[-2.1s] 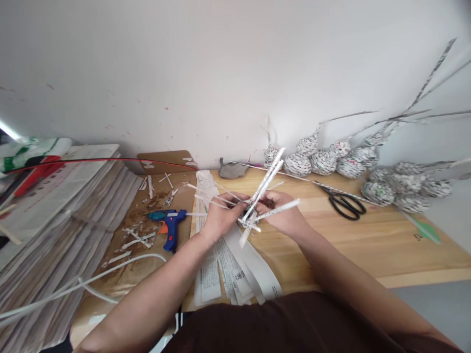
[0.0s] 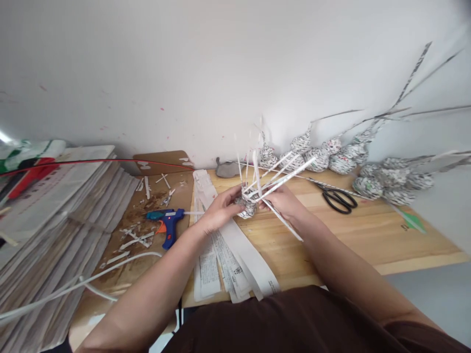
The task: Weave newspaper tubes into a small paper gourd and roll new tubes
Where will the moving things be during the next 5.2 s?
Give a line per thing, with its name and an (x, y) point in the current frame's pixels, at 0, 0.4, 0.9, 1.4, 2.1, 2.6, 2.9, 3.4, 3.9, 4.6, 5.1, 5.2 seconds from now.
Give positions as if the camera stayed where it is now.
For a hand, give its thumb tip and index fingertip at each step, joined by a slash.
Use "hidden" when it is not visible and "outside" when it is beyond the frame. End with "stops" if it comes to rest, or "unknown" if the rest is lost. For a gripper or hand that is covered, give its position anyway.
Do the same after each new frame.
partly woven newspaper gourd with spokes: (247, 206) (241, 210) (243, 218) (247, 216) (246, 216) (246, 218) (244, 219) (247, 211) (229, 214) (231, 210) (244, 194) (242, 194)
left hand: (250, 205)/(252, 188) (256, 207)/(250, 199) (251, 200)/(253, 203) (252, 202)/(254, 202) (240, 192)/(238, 197) (247, 200)/(242, 190) (255, 204)/(235, 174) (252, 208)/(248, 190) (236, 188)/(241, 183) (224, 177)/(235, 181) (240, 201)/(238, 181) (237, 195)/(237, 182)

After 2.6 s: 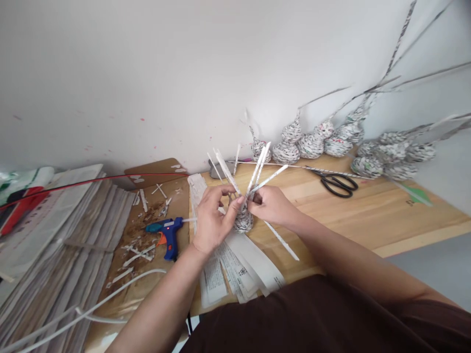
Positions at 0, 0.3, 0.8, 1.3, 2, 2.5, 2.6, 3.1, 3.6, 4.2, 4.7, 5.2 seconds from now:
partly woven newspaper gourd with spokes: (244, 218) (242, 219) (244, 210) (227, 215) (227, 212) (238, 193) (237, 194) (238, 199) (237, 200) (239, 200) (236, 203) (237, 206)
left hand: (241, 200)/(234, 190) (250, 202)/(227, 174) (248, 207)/(242, 188) (228, 189)/(233, 183) (213, 180)/(227, 182) (233, 202)/(231, 181) (231, 196)/(230, 183) (230, 194)/(230, 186) (236, 202)/(233, 187) (235, 197)/(234, 190) (230, 197)/(234, 197) (235, 196)/(234, 197)
right hand: (248, 203)/(252, 209) (248, 203)/(250, 209) (249, 196)/(249, 196) (233, 192)/(230, 194) (228, 192)/(230, 196) (240, 183)/(235, 184) (240, 183)/(235, 183) (242, 186)/(239, 188) (243, 192)/(239, 193) (240, 192)/(237, 193) (233, 194)/(232, 196) (234, 193)/(232, 197)

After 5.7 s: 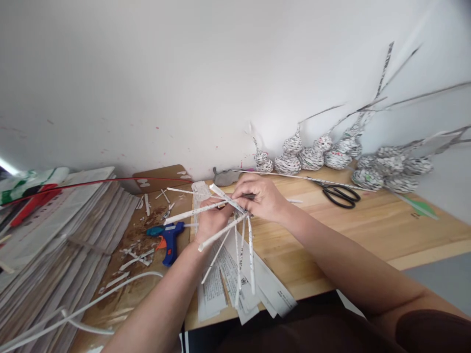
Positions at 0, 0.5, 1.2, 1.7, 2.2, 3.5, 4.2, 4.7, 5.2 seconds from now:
left hand: (238, 202)/(238, 205) (240, 203)/(240, 203) (226, 194)/(226, 198) (229, 199)/(231, 198) (233, 199)/(232, 198) (235, 200)/(233, 201) (236, 200)/(233, 199) (239, 200)/(238, 200) (236, 203)/(240, 204)
right hand: (235, 199)/(233, 201) (233, 193)/(233, 193) (235, 205)/(228, 203) (238, 200)/(234, 199) (241, 196)/(239, 196) (239, 198)/(238, 200) (237, 193)/(237, 198) (246, 195)/(242, 198) (243, 194)/(239, 195)

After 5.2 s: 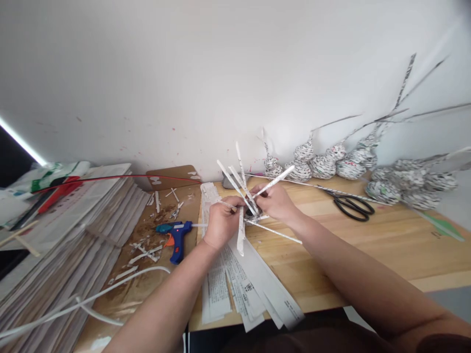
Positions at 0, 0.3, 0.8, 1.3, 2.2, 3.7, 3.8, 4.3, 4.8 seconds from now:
left hand: (245, 207)/(249, 208) (240, 206)/(246, 206) (243, 202)/(241, 200) (239, 203)/(239, 209) (243, 205)/(246, 204) (239, 205)/(238, 206) stops
right hand: (253, 198)/(248, 199) (248, 204)/(241, 203) (250, 199)/(241, 201) (248, 201)/(242, 201) (253, 195)/(252, 196) (245, 202)/(249, 206) stops

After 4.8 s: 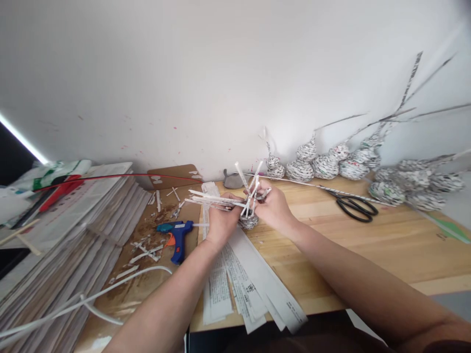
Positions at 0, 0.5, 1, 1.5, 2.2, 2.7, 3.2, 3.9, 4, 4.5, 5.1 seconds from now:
left hand: (244, 204)/(244, 205) (244, 202)/(243, 205) (244, 204)/(242, 206) (246, 204)/(243, 204) (245, 204)/(243, 204) (248, 202)/(249, 197) (247, 202)/(248, 198) (248, 204)/(251, 203) (249, 206)/(252, 205) (247, 209)/(253, 207) (247, 207)/(251, 200)
right hand: (248, 201)/(249, 194) (248, 193)/(253, 198) (245, 203)/(247, 199) (255, 192)/(257, 194) (249, 201)/(250, 201) (250, 195)/(249, 198) (252, 199)/(250, 203) (250, 201)/(261, 203) (250, 201)/(259, 203) (252, 201)/(258, 203) (252, 212)/(257, 206)

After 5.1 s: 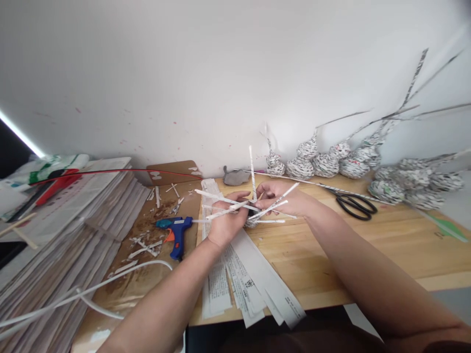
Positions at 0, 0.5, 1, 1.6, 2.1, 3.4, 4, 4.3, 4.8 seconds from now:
left hand: (247, 204)/(252, 197) (251, 204)/(257, 203) (247, 200)/(252, 206) (239, 202)/(243, 207) (244, 204)/(247, 207) (253, 207)/(254, 199) (252, 207)/(256, 204) (252, 207)/(256, 204) (251, 206)/(254, 208)
right hand: (253, 209)/(258, 202) (257, 207)/(261, 202) (256, 205)/(258, 205) (254, 200)/(248, 202) (255, 202)/(251, 202) (256, 209)/(251, 210) (258, 208)/(259, 207) stops

